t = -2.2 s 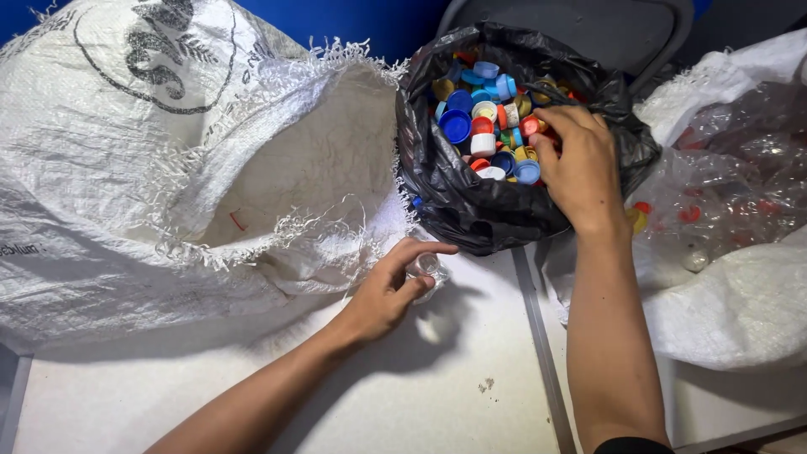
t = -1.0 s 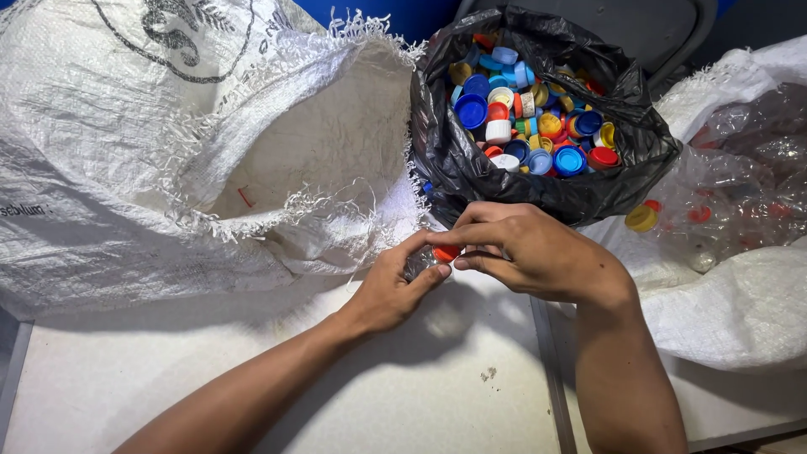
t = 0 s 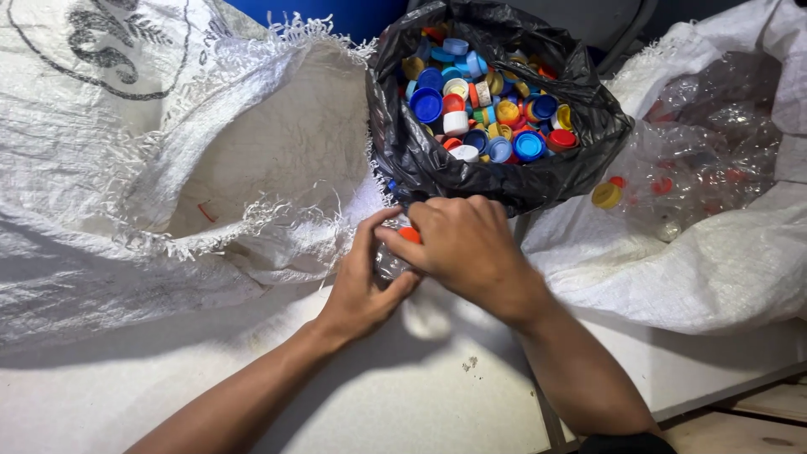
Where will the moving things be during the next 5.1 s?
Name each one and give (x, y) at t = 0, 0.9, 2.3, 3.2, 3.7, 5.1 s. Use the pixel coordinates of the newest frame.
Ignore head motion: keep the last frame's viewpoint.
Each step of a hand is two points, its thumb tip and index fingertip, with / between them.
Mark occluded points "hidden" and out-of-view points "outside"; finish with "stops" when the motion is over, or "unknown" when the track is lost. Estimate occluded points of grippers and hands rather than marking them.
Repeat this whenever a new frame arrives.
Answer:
red bottle cap: (409, 236) (669, 163) hidden hidden hidden hidden
left hand: (416, 271)/(393, 210) (425, 273)/(419, 231) (409, 279)/(413, 266) (418, 260)/(415, 262) (408, 252)/(407, 264) (413, 256)/(410, 266)

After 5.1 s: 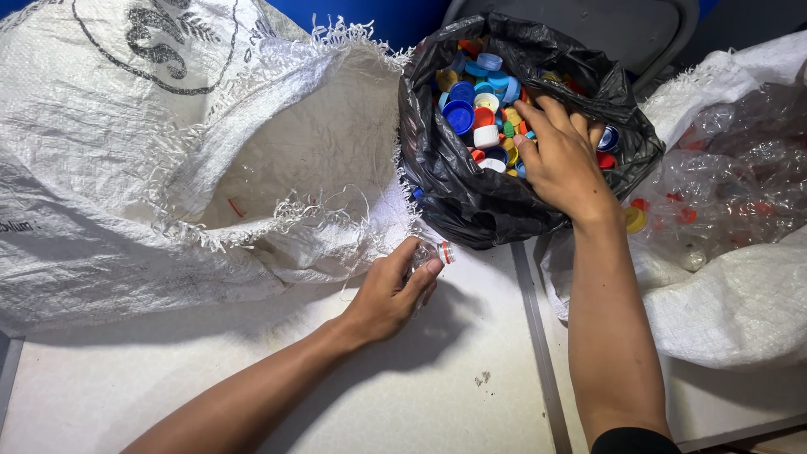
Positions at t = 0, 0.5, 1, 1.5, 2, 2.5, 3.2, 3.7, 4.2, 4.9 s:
small clear plastic bottle with red neck ring: (425, 261) (423, 261) (413, 260) (408, 263) (407, 264) (411, 268) (742, 227) hidden hidden hidden
orange-red bottle cap: hidden (529, 100) (457, 213) (426, 236) (425, 238) (532, 236) (689, 232) stops
left hand: (438, 262)/(433, 272) (435, 261)/(433, 271) (413, 251)/(426, 252) (405, 249)/(417, 254) (403, 246)/(417, 259) (418, 263)/(426, 248) (434, 260)/(433, 221) (441, 275)/(445, 274) (421, 271)/(428, 253) (385, 218)/(438, 249)
right hand: (517, 138)/(518, 107) (524, 136)/(530, 103) (466, 210)/(460, 197) (431, 250)/(422, 227) (426, 253)/(417, 226) (418, 239)/(443, 246) (801, 176)/outside (420, 240)/(418, 207) (247, 193)/(282, 169) (473, 315)/(438, 236)

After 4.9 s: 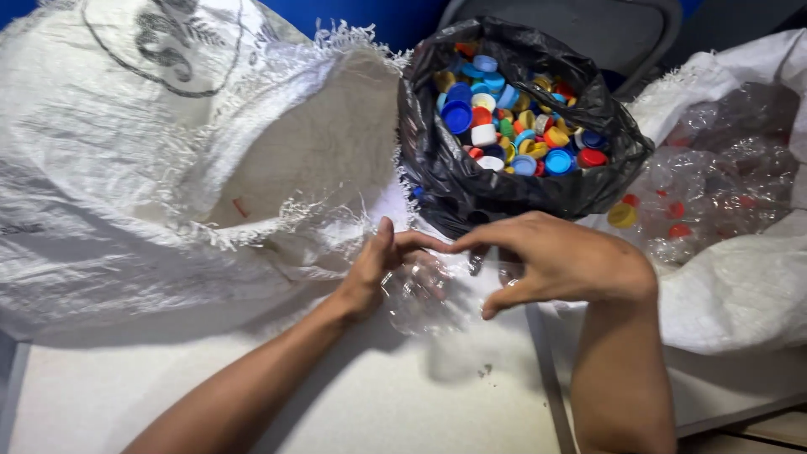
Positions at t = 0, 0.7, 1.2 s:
large clear plastic bottle with red neck ring: (426, 295) (431, 333) (411, 319)
left hand: (393, 221)/(444, 250) (450, 302)/(464, 288) (452, 278)/(447, 277)
right hand: (481, 315)/(446, 239) (488, 278)/(473, 246) (546, 142)/(545, 125)

